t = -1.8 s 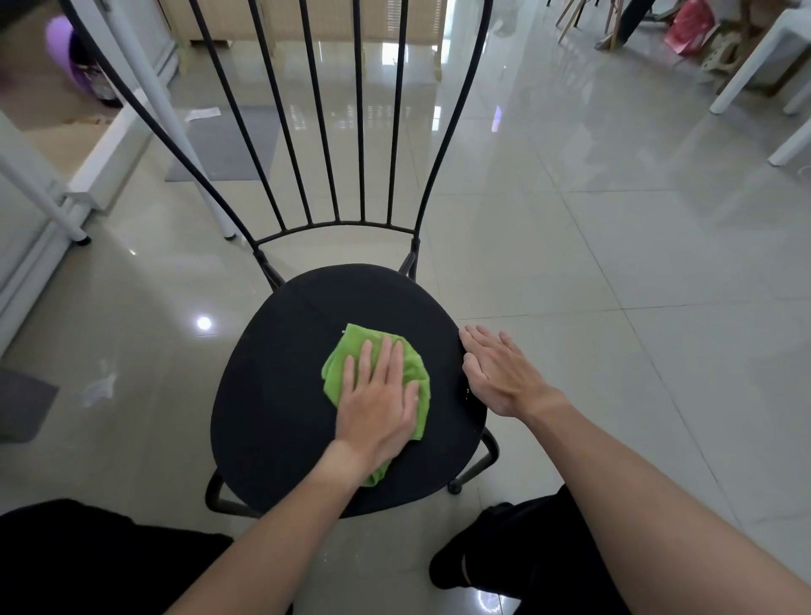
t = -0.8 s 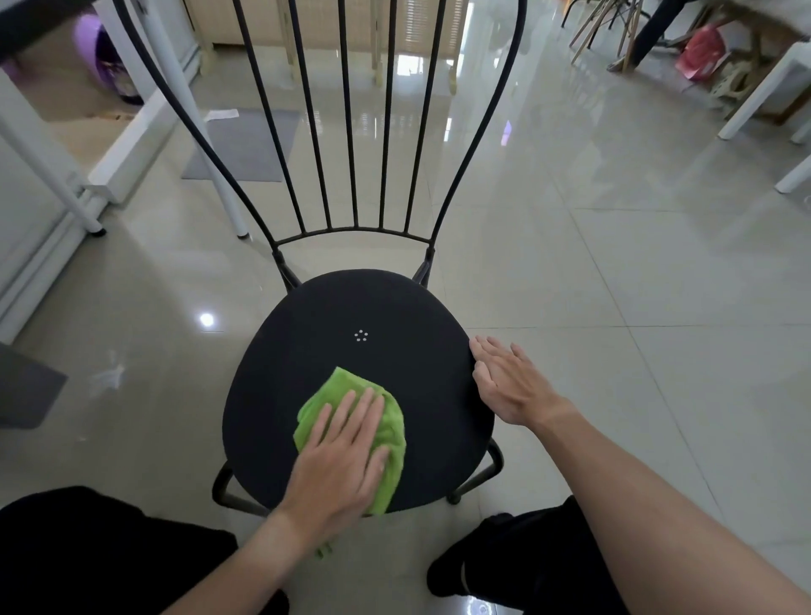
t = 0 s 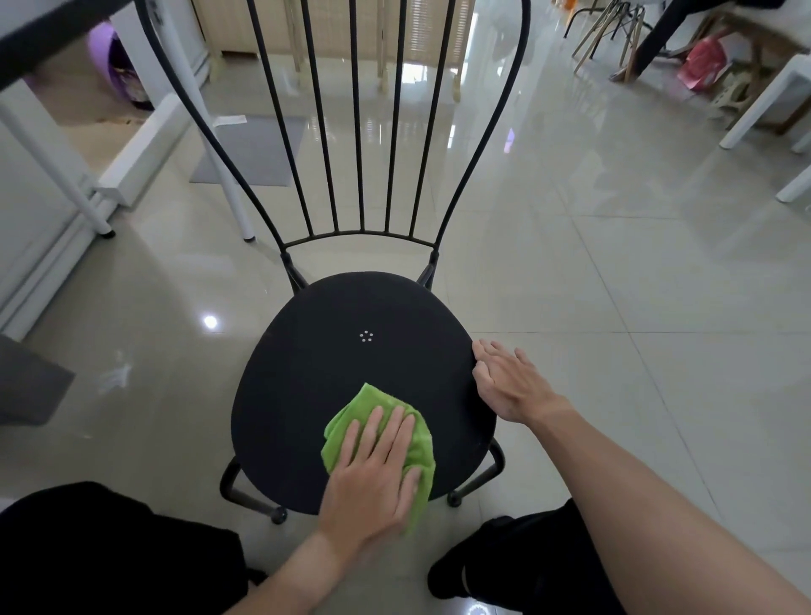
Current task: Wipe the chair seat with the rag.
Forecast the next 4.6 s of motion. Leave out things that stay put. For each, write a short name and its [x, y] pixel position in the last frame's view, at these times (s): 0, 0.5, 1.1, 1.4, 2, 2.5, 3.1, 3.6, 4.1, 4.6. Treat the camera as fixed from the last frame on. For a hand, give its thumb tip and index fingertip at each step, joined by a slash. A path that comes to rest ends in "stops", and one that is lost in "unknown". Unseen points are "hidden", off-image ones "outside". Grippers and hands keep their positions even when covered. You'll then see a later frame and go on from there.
green rag: [379, 450] [421, 459] [269, 403] [322, 320] [385, 352] [288, 358] [444, 385] [406, 464] [269, 463] [275, 379]
left hand: [410, 475]/[405, 426] [448, 492]/[453, 440] [290, 375]/[264, 346] [353, 300]/[334, 274] [416, 358]/[420, 323] [315, 332]/[297, 303] [481, 391]/[484, 354] [441, 491]/[449, 440] [294, 459]/[289, 411] [289, 349]/[267, 322]
right hand: [484, 364]/[477, 348] [473, 368]/[478, 342] [473, 368]/[479, 339] [470, 368]/[479, 339] [472, 369]/[478, 338] [505, 376]/[512, 347] [499, 383]/[503, 354] [477, 394]/[479, 358] [424, 398]/[428, 357] [393, 406]/[397, 363]

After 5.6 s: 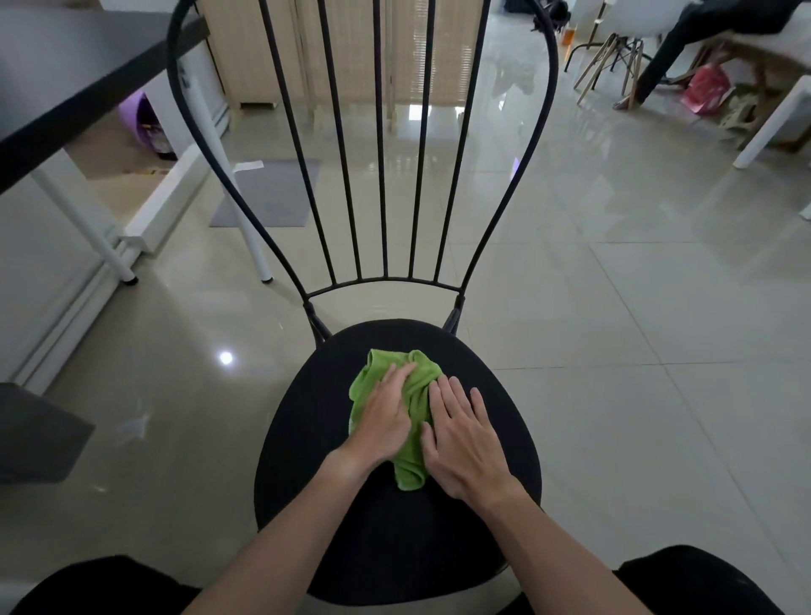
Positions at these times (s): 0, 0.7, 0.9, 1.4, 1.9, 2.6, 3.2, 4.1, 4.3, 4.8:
green rag: [398, 408] [394, 471] [397, 491] [401, 435] [455, 440] [414, 579] [375, 575] [430, 389] [440, 415] [438, 542]
left hand: [399, 394]/[415, 361] [380, 454]/[378, 398] [377, 462]/[373, 448] [427, 454]/[399, 415] [471, 454]/[472, 407] outside/[459, 559] [363, 529]/[377, 506] [411, 374]/[408, 352] [411, 422]/[398, 405] outside
right hand: [427, 421]/[436, 382] [434, 466]/[423, 462] [441, 469]/[428, 462] [479, 454]/[470, 441] [514, 454]/[509, 448] [488, 499]/[483, 484] [450, 547]/[436, 536] [511, 375]/[489, 353] [504, 421]/[490, 386] [503, 603]/[468, 597]

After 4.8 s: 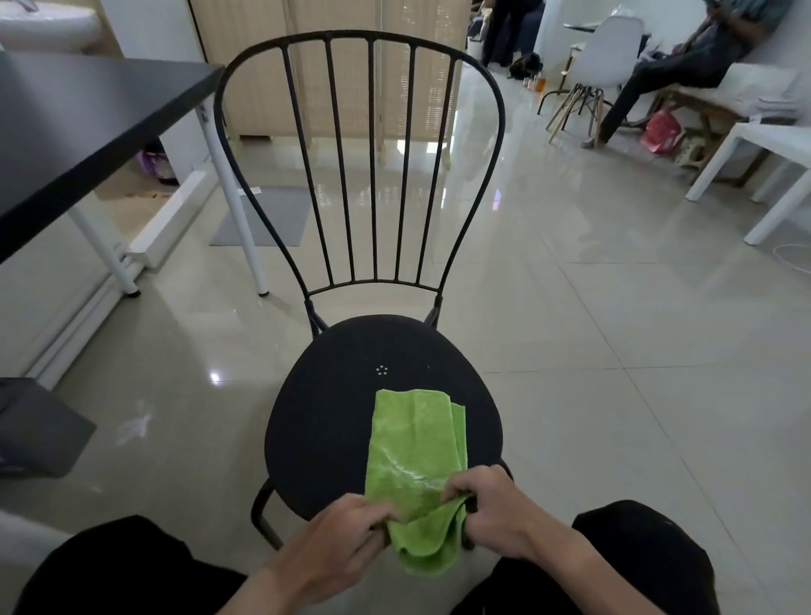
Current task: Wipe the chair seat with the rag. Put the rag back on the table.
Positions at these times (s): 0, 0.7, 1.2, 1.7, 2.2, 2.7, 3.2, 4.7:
green rag: [417, 472] [411, 421] [421, 408] [408, 369] [446, 406] [426, 482] [330, 499] outside
left hand: [391, 526]/[409, 523] [409, 432]/[402, 400] [422, 420]/[409, 393] [413, 368]/[398, 339] [454, 418]/[438, 379] [429, 541]/[426, 481] [327, 534]/[328, 496] outside
right hand: [467, 516]/[441, 514] [431, 445]/[445, 416] [445, 444]/[458, 412] [434, 403]/[452, 387] [478, 390]/[495, 365] [457, 436]/[470, 421] [361, 518]/[363, 477] outside

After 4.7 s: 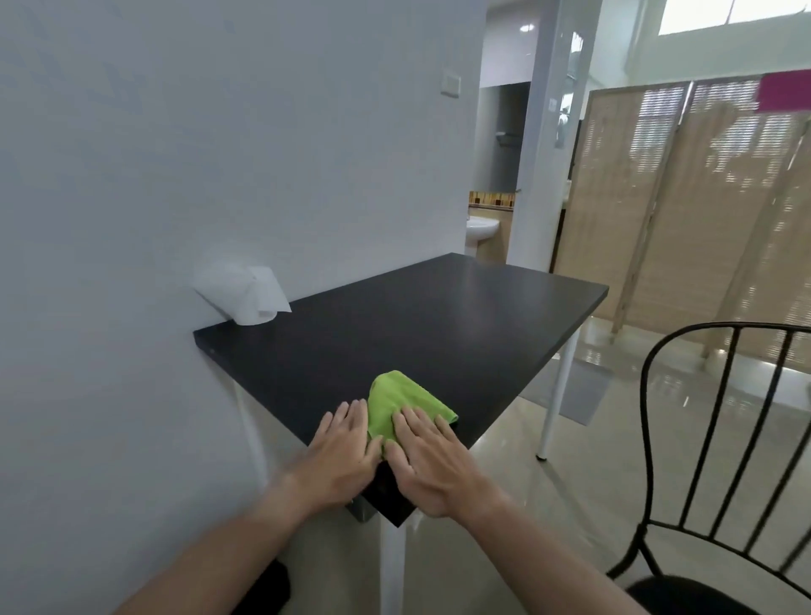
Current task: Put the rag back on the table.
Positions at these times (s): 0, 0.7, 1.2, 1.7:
green rag: [403, 408] [395, 406] [396, 424] [400, 414]
left hand: [378, 433]/[362, 399] [355, 406]/[375, 381] [351, 448]/[370, 396] [381, 422]/[378, 394]
right hand: [389, 444]/[399, 405] [445, 424]/[433, 424] [416, 424]/[422, 424] [406, 424]/[423, 391]

